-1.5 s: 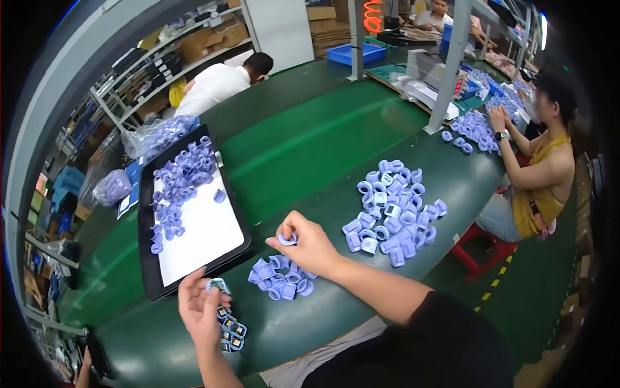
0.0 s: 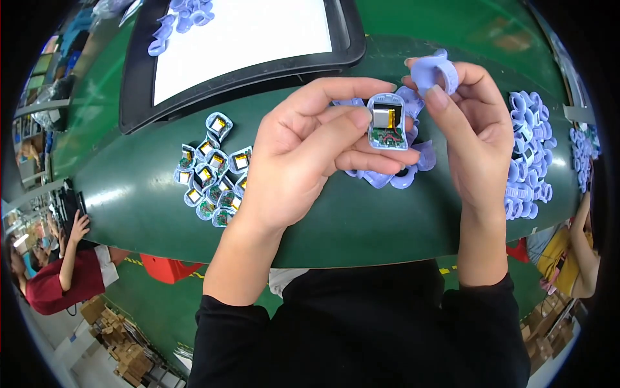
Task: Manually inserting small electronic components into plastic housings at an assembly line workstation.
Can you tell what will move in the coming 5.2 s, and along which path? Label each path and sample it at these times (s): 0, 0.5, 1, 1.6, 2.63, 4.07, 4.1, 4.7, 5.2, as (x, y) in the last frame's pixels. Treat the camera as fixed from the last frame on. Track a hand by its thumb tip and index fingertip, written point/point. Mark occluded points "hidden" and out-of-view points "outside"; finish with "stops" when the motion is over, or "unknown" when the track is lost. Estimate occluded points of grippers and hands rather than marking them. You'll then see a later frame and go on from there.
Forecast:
light blue housing with circuit board: (387, 121) (377, 134) (387, 117) (385, 118) (397, 119) (405, 121) (406, 120) (400, 115) (411, 116)
purple ring-shaped back cover: (433, 74) (423, 95) (422, 99) (400, 116) (400, 128) (410, 128) (412, 128) (403, 122) (412, 121)
left hand: (358, 110)/(381, 85) (369, 119)/(378, 96) (355, 100)/(384, 82) (358, 105)/(389, 80) (373, 110)/(380, 93) (388, 130)/(396, 118) (390, 131)/(398, 120) (375, 116)/(400, 114) (380, 112)/(402, 109)
right hand: (438, 93)/(429, 71) (438, 105)/(421, 101) (463, 85)/(417, 97) (430, 107)/(411, 118) (411, 131)/(381, 97) (416, 114)/(391, 92) (416, 112)/(393, 92) (426, 111)/(392, 86) (415, 115)/(401, 95)

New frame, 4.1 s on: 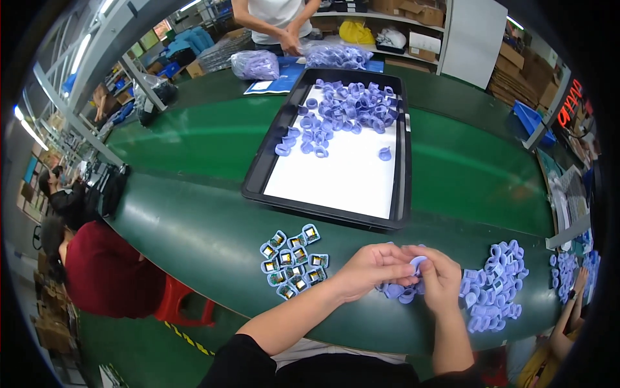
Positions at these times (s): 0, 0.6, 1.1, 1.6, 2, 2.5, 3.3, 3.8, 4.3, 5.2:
light blue housing with circuit board: (417, 262) (414, 259) (420, 260) (416, 268) (419, 259) (420, 264) (483, 249) (510, 270) hidden hidden
purple ring-shaped back cover: (418, 266) (415, 262) (419, 262) (417, 270) (420, 263) (419, 265) (483, 251) (510, 272) hidden hidden
light blue housing with circuit board: (310, 234) (310, 234) (310, 234) (310, 234) (310, 234) (310, 234) (310, 234) (310, 234) (344, 243) (412, 261)
left hand: (407, 266)/(412, 262) (402, 257)/(414, 258) (405, 256)/(416, 256) (409, 266)/(417, 263) (408, 259)/(421, 256) (407, 261)/(421, 263) (423, 297)/(427, 289) (414, 299)/(422, 295) (342, 241)/(342, 230) (411, 261)/(416, 250)
right hand: (422, 257)/(414, 246) (427, 257)/(415, 243) (422, 259)/(418, 248) (421, 260)/(410, 261) (423, 259)/(413, 246) (418, 270)/(417, 247) (478, 236)/(477, 235) (509, 265)/(516, 260) (411, 247)/(413, 237) (420, 250)/(427, 240)

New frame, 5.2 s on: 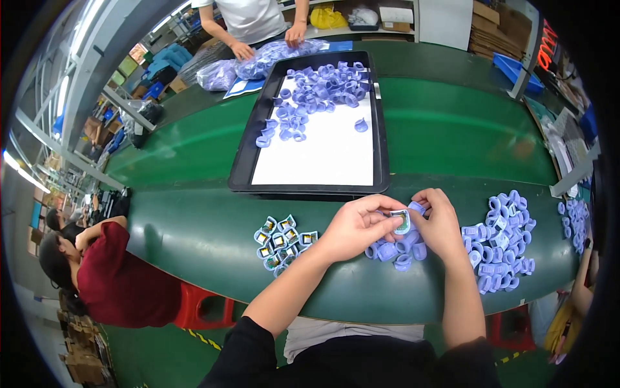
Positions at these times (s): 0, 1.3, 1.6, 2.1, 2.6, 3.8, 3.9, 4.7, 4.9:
light blue housing with circuit board: (400, 222) (391, 216) (392, 219) (388, 214) (391, 216) (409, 215) (409, 216) (403, 219) (403, 219)
purple ring-shaped back cover: (417, 209) (416, 194) (414, 199) (414, 200) (416, 206) (415, 215) (415, 216) (408, 224) (408, 223)
left hand: (399, 223)/(403, 211) (380, 209)/(393, 203) (376, 211)/(392, 201) (377, 207)/(391, 198) (377, 211)/(392, 200) (394, 212)/(398, 208) (395, 212)/(398, 209) (391, 229)/(397, 214) (391, 231)/(398, 213)
right hand: (412, 212)/(418, 201) (422, 204)/(420, 184) (423, 206)/(416, 183) (423, 205)/(418, 183) (423, 203)/(420, 190) (428, 209)/(419, 189) (427, 210)/(417, 191) (408, 219)/(398, 208) (406, 220)/(393, 209)

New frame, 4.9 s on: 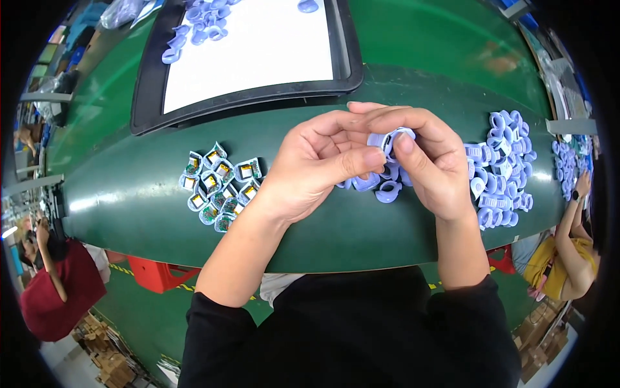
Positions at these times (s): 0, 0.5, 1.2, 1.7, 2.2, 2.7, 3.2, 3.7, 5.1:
light blue housing with circuit board: (396, 141) (392, 139) (393, 139) (387, 144) (388, 136) (391, 151) (387, 137) (381, 147) (522, 164)
purple ring-shaped back cover: (400, 145) (396, 144) (394, 143) (390, 149) (387, 149) (395, 154) (389, 144) (395, 153) (521, 166)
left hand: (373, 157)/(380, 127) (372, 153)/(384, 123) (373, 154)/(376, 123) (376, 156)/(386, 134) (361, 140)/(379, 137) (382, 157)/(392, 135) (379, 145)/(395, 128) (384, 171)/(369, 146) (381, 188)/(402, 166)
right hand: (399, 141)/(374, 122) (403, 134)/(379, 124) (396, 139)/(371, 131) (398, 134)/(370, 117) (408, 141)/(384, 108) (405, 138)/(383, 130) (405, 133)/(371, 112) (416, 136)/(373, 124) (519, 148)/(522, 152)

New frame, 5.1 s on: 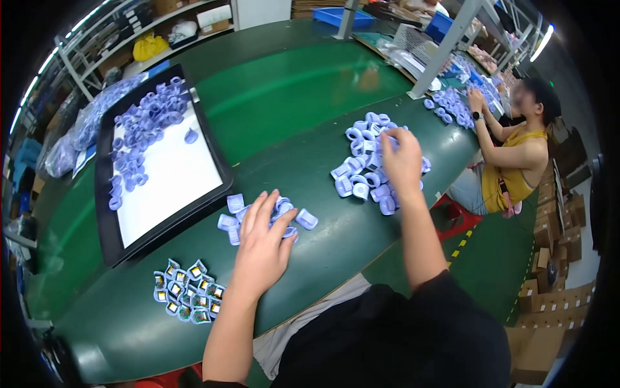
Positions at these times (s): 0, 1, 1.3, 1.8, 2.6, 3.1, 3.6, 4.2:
light blue housing with circuit board: (160, 280) (157, 282) (157, 283) (231, 214) (249, 208) (252, 207) (256, 209) (256, 209)
purple ring-shaped back cover: (306, 219) (306, 219) (318, 222) (298, 210) (258, 184) (257, 190) (250, 203) (254, 205)
left hand: (290, 238)/(292, 214) (156, 267)/(151, 258) (160, 281)/(155, 275) (233, 207)/(233, 198) (237, 207)/(244, 191) (238, 208)/(248, 189) (240, 211)/(251, 187) (248, 212)/(256, 189)
right hand: (381, 135)/(387, 135) (304, 218)/(296, 199) (317, 224)/(309, 206) (282, 189)/(278, 175) (277, 183)/(265, 168) (278, 178)/(271, 170) (272, 202)/(269, 184) (271, 206)/(273, 190)

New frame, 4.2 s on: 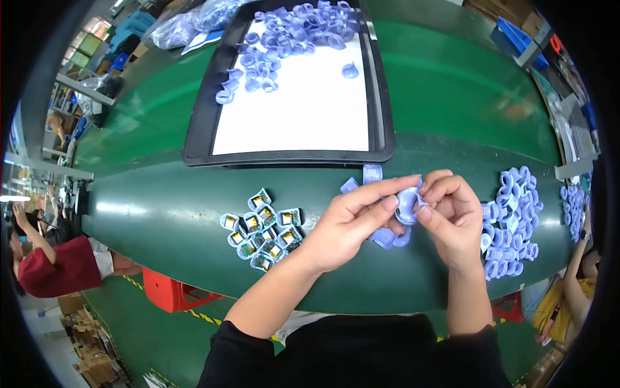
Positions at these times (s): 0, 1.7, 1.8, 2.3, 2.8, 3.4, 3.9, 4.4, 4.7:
light blue housing with circuit board: (405, 207) (420, 209) (422, 210) (417, 210) (412, 208) (416, 197) (398, 203) (403, 210) (414, 215)
purple ring-shaped back cover: (411, 206) (423, 213) (425, 214) (419, 212) (413, 213) (415, 202) (397, 205) (404, 215) (414, 221)
left hand: (394, 203)/(412, 181) (400, 217)/(404, 197) (399, 223)/(404, 202) (403, 226)/(404, 201) (402, 218)/(413, 197) (391, 205)/(401, 197) (382, 204)/(389, 189) (397, 220)/(408, 195) (397, 221)/(410, 201)
right hand: (421, 213)/(433, 199) (421, 215)/(408, 198) (424, 216)/(410, 201) (420, 214)/(405, 204) (424, 203)/(403, 186) (416, 203)/(420, 186) (393, 210)/(380, 203) (412, 209)/(400, 192) (423, 229)/(401, 192)

